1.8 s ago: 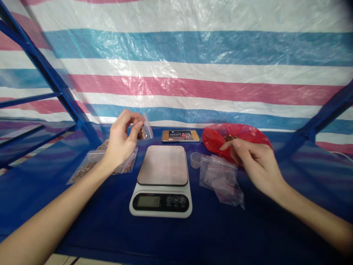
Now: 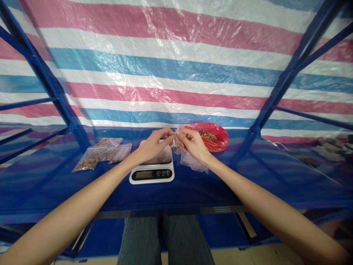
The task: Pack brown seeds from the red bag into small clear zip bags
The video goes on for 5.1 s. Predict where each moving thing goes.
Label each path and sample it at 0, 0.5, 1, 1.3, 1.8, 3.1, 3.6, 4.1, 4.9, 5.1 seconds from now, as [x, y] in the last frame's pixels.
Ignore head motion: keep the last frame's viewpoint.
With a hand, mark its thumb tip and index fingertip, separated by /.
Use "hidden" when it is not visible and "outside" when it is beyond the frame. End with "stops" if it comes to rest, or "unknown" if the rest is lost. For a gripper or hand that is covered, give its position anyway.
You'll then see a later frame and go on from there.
small clear zip bag of brown seeds: [176, 141] [176, 140] [175, 142] [174, 141] [173, 143] [178, 133] [179, 131] [208, 129] stops
left hand: [176, 137]/[174, 143] [175, 136]/[171, 144] [176, 137]/[171, 147] [174, 138]/[171, 147] [174, 138]/[171, 146] [174, 134]/[167, 146] [170, 132]/[163, 145] [164, 126]/[160, 142] [153, 120]/[152, 136] [154, 122]/[152, 138]
right hand: [175, 134]/[180, 145] [173, 137]/[178, 142] [171, 140]/[175, 144] [172, 138]/[174, 143] [173, 142]/[174, 145] [182, 126]/[184, 132] [187, 121]/[188, 131] [204, 124]/[211, 124] [211, 130]/[210, 131] [213, 127]/[212, 128]

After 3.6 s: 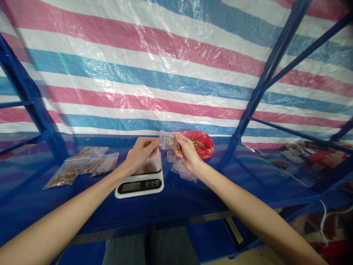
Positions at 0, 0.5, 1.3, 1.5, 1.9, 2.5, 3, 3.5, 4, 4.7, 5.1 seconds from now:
small clear zip bag of brown seeds: [168, 141] [195, 138] [196, 138] [197, 137] [199, 136] [197, 133] [196, 129] [191, 138] [194, 132] [186, 138] [183, 163]
left hand: [160, 141]/[153, 154] [154, 135]/[149, 151] [143, 129]/[142, 145] [144, 131]/[142, 147] [146, 132]/[142, 149] [146, 134]/[142, 149] [144, 135]/[141, 149] [143, 132]/[140, 146] [143, 133]/[140, 147] [121, 141]/[118, 148] [106, 153]/[120, 151]
right hand: [176, 131]/[177, 139] [193, 133]/[198, 133] [198, 138]/[197, 139] [200, 135]/[200, 136] [201, 134]/[201, 135] [196, 132]/[200, 133] [198, 128]/[199, 131] [199, 140]/[189, 136] [195, 130]/[196, 129] [190, 137]/[186, 138] [184, 164]/[182, 162]

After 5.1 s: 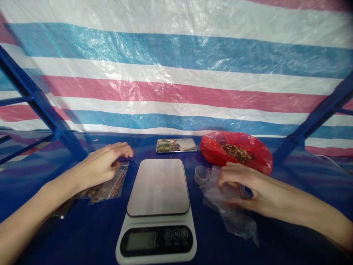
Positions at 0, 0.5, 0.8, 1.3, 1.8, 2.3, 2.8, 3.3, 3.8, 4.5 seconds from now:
small clear zip bag of brown seeds: [112, 183] [116, 177] [111, 150] [175, 83] [186, 102] [184, 107] [186, 116] [183, 110] [183, 113] hidden
left hand: [113, 163]/[130, 159] [122, 163]/[126, 165] [126, 134]/[120, 142] [176, 86]/[174, 85] [191, 93]/[184, 105] [193, 101]/[183, 114] [191, 113]/[185, 118] [192, 103]/[185, 112] [203, 88]/[181, 106] unknown
right hand: [225, 193]/[221, 189] [237, 176]/[222, 187] [234, 159]/[230, 178] [234, 154]/[230, 173] [223, 127]/[215, 146] [183, 94]/[186, 104] [174, 100]/[185, 108] [183, 85]/[185, 105] [175, 103]/[183, 97] unknown

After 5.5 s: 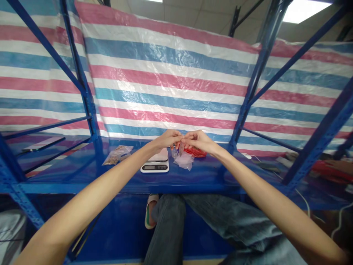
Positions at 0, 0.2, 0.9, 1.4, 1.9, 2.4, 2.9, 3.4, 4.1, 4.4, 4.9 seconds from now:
small clear zip bag of brown seeds: [181, 146] [177, 145] [165, 148] [153, 127] [165, 122] [164, 120] [167, 118] [167, 118] stops
left hand: [187, 139]/[182, 145] [186, 138]/[180, 144] [172, 139]/[165, 145] [158, 119]/[154, 124] [167, 119]/[167, 121] [167, 115]/[165, 118] [169, 110]/[168, 114] [169, 112]/[168, 115] [167, 115]/[167, 118] [166, 117]/[166, 120] [167, 117]/[165, 120]
right hand: [182, 140]/[182, 144] [177, 141]/[179, 143] [161, 144]/[162, 146] [150, 123]/[151, 127] [163, 112]/[164, 122] [163, 112]/[164, 118] [165, 111]/[168, 117] [165, 110]/[168, 115] [163, 111]/[167, 116] [163, 113]/[166, 118] [164, 115]/[165, 120]

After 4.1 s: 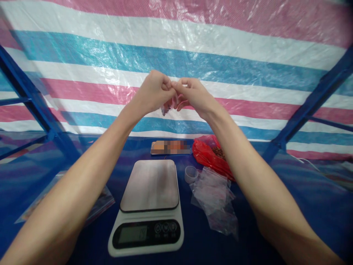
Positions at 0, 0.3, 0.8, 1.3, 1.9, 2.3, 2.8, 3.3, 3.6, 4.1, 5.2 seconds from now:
small clear zip bag of brown seeds: [167, 105] [173, 108] [172, 106] [170, 110] [172, 119] [173, 113] [175, 93] [206, 96] [230, 139] [230, 143] [236, 141]
left hand: [174, 92]/[174, 100] [173, 98]/[173, 106] [174, 98]/[170, 105] [175, 100]/[173, 108] [172, 109]/[165, 115] [170, 109]/[164, 112] [170, 79]/[168, 91] [136, 120]/[133, 125] [126, 135]/[124, 133] [116, 138]/[117, 129] [115, 140]/[118, 131]
right hand: [165, 81]/[175, 95] [166, 89]/[174, 100] [168, 93]/[171, 104] [168, 95]/[169, 105] [176, 109]/[184, 113] [177, 109]/[181, 109] [175, 88]/[171, 100] [205, 89]/[214, 96] [224, 124]/[233, 129] [231, 141]/[230, 144] [237, 134]/[234, 137]

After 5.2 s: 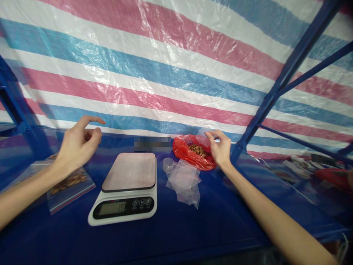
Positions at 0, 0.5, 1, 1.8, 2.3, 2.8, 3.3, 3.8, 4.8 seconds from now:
small clear zip bag of brown seeds: [205, 138] [199, 146] [179, 174] [180, 178] hidden hidden hidden hidden hidden
small clear zip bag of brown seeds: [70, 188] [70, 188] [91, 169] [122, 142] [150, 163] [152, 174] [156, 172] [156, 169] [150, 161]
left hand: [101, 131]/[105, 124] [96, 143]/[101, 146] unknown
right hand: [206, 132]/[205, 136] [198, 147]/[201, 147] [181, 206]/[189, 190] [181, 152]/[175, 155] [157, 163]/[162, 170] [155, 171]/[157, 178] [158, 170]/[162, 179] [157, 171]/[162, 183] [152, 175]/[158, 171]

